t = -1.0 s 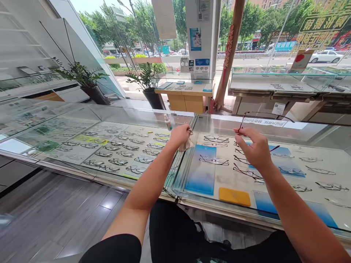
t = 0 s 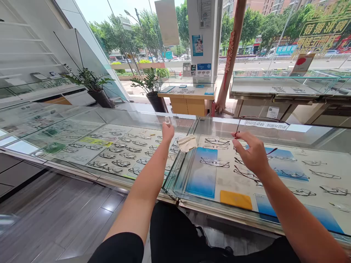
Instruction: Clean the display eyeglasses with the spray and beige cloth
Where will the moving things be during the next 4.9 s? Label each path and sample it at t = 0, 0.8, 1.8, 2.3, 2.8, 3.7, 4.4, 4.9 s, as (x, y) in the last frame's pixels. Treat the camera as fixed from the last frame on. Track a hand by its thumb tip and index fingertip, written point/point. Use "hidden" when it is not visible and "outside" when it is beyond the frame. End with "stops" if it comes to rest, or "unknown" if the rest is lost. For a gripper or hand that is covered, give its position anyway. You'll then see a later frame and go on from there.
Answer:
red thin-framed eyeglasses: (238, 132) (231, 136) (223, 140) (229, 136) stops
small white spray bottle: (168, 123) (198, 131) (212, 140) (215, 141) (173, 121) stops
left hand: (173, 123)/(171, 123) (191, 114)/(196, 140) (214, 131)/(210, 147) (216, 133)/(209, 148) (177, 123)/(175, 121) (182, 121)/(181, 118) (192, 139)/(188, 139) (189, 131)/(186, 133)
right hand: (234, 140)/(230, 137) (228, 142)/(223, 142) (224, 145)/(216, 145) (230, 139)/(222, 137) (232, 138)/(223, 137) stops

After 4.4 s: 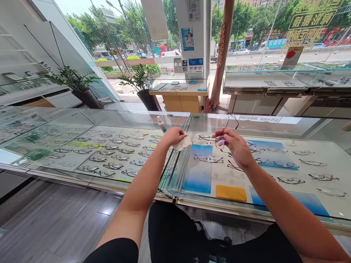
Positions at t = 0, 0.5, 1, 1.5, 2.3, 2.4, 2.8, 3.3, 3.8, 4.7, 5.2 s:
red thin-framed eyeglasses: (222, 132) (222, 132) (229, 101) (238, 91) (237, 92) (238, 91) (238, 86) (238, 86) (235, 89) (234, 91) (238, 88)
beige cleaning cloth: (183, 142) (182, 140) (205, 103) (234, 87) (232, 100) (233, 99) (234, 102) (235, 98) (235, 103) (233, 107) (236, 106)
left hand: (185, 136)/(182, 137) (182, 128)/(179, 131) (197, 97)/(194, 103) (220, 91)/(211, 99) (233, 95)/(222, 97) (235, 97)/(221, 96) (239, 97)/(233, 110) (244, 106)/(236, 106) (242, 111)/(234, 111) (237, 111)/(225, 120) (239, 104)/(233, 113)
right hand: (224, 134)/(216, 133) (224, 134)/(216, 134) (229, 103)/(221, 104) (237, 89)/(228, 92) (237, 88)/(228, 89) (238, 87)/(228, 88) (239, 88)/(230, 87) (237, 91)/(229, 89) (236, 92)/(226, 94) (233, 95)/(220, 97) (235, 93)/(227, 94)

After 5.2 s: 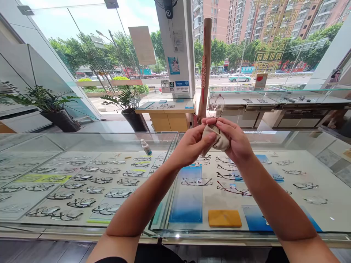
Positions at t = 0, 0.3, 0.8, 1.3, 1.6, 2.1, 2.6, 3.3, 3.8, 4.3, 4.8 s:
red thin-framed eyeglasses: (217, 118) (214, 118) (214, 119) (213, 121) (218, 120) (208, 132) (205, 135) (205, 135) (204, 136) (203, 136) (200, 138)
beige cleaning cloth: (214, 139) (209, 139) (212, 139) (210, 144) (212, 137) (197, 127) (197, 130) (196, 131) (195, 129) (199, 128) (195, 132)
left hand: (219, 133)/(215, 138) (218, 130)/(215, 132) (217, 139)/(212, 142) (211, 126)/(209, 137) (207, 123)/(207, 136) (192, 114)/(198, 125) (200, 119)/(196, 131) (203, 123)/(199, 131) (205, 127)/(199, 129) (207, 129)/(204, 127) (207, 126)/(197, 129)
right hand: (215, 122)/(208, 123) (212, 124)/(203, 123) (214, 122)/(206, 124) (210, 123)/(202, 123) (216, 119)/(210, 121) (210, 123)/(204, 130) (204, 131)/(200, 139) (205, 131)/(203, 141) (204, 131)/(202, 141) (202, 132)/(201, 142) (196, 139)/(195, 148)

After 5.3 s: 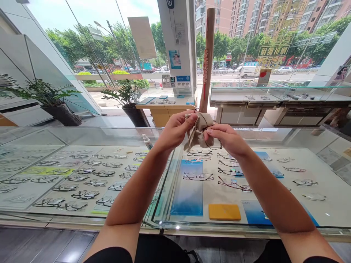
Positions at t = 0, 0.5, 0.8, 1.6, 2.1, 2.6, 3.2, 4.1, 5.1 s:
red thin-framed eyeglasses: (205, 132) (203, 133) (205, 132) (205, 132) (218, 125) (219, 125) (219, 130) (218, 147) (204, 114)
beige cleaning cloth: (199, 131) (198, 129) (201, 130) (199, 130) (185, 130) (171, 147) hidden hidden hidden
left hand: (200, 115)/(199, 126) (209, 119)/(199, 125) (200, 112)/(198, 125) (196, 108)/(197, 124) (188, 112)/(187, 119) (176, 138)/(178, 140) (203, 128)/(201, 99) (212, 154)/(215, 136) (202, 124)/(187, 103)
right hand: (205, 131)/(206, 142) (201, 133)/(202, 145) (206, 130)/(208, 142) (200, 131)/(203, 143) (221, 115)/(217, 124) (222, 116)/(218, 124) (219, 124)/(217, 135) (219, 149)/(216, 160) (223, 124)/(232, 103)

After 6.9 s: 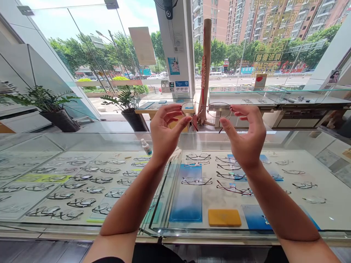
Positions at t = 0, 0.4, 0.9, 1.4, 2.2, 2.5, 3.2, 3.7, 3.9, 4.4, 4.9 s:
red thin-framed eyeglasses: (206, 112) (206, 112) (202, 115) (206, 112) (202, 113) (201, 113) (201, 115) (200, 114) (200, 115) (200, 116) (202, 118)
left hand: (194, 118)/(182, 108) (195, 119)/(182, 108) (195, 119)/(180, 110) (193, 119)/(179, 106) (195, 119)/(177, 106) (196, 120)/(175, 107) (198, 120)/(176, 109) (195, 120)/(174, 109) (196, 122)/(173, 112) (197, 124)/(175, 110) (200, 123)/(181, 108)
right hand: (223, 118)/(229, 109) (222, 118)/(229, 109) (221, 120)/(225, 109) (223, 120)/(229, 106) (218, 124)/(224, 110) (218, 122)/(224, 109) (217, 122)/(224, 110) (226, 119)/(225, 106) (231, 116)/(224, 106) (232, 112)/(223, 111) (231, 114)/(221, 110)

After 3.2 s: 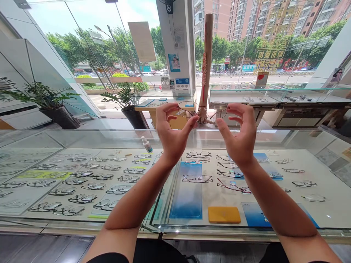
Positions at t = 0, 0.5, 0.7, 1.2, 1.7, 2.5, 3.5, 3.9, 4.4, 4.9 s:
red thin-framed eyeglasses: (203, 112) (201, 111) (201, 112) (201, 113) (204, 115) (207, 121) (210, 124) (206, 118) (203, 125) (200, 163)
left hand: (199, 118)/(177, 105) (196, 117)/(175, 106) (197, 119)/(174, 108) (198, 121)/(177, 107) (201, 121)/(182, 105) (212, 131)/(200, 111) (211, 129)/(198, 109) (214, 126)/(211, 130) (201, 130)/(198, 133) (198, 164)/(200, 164)
right hand: (219, 120)/(226, 107) (228, 117)/(227, 103) (234, 113)/(227, 103) (235, 109)/(225, 108) (234, 111)/(223, 107) (217, 123)/(217, 127) (214, 123)/(214, 125) (211, 124)/(208, 127) (217, 125)/(216, 132) (217, 121)/(223, 134)

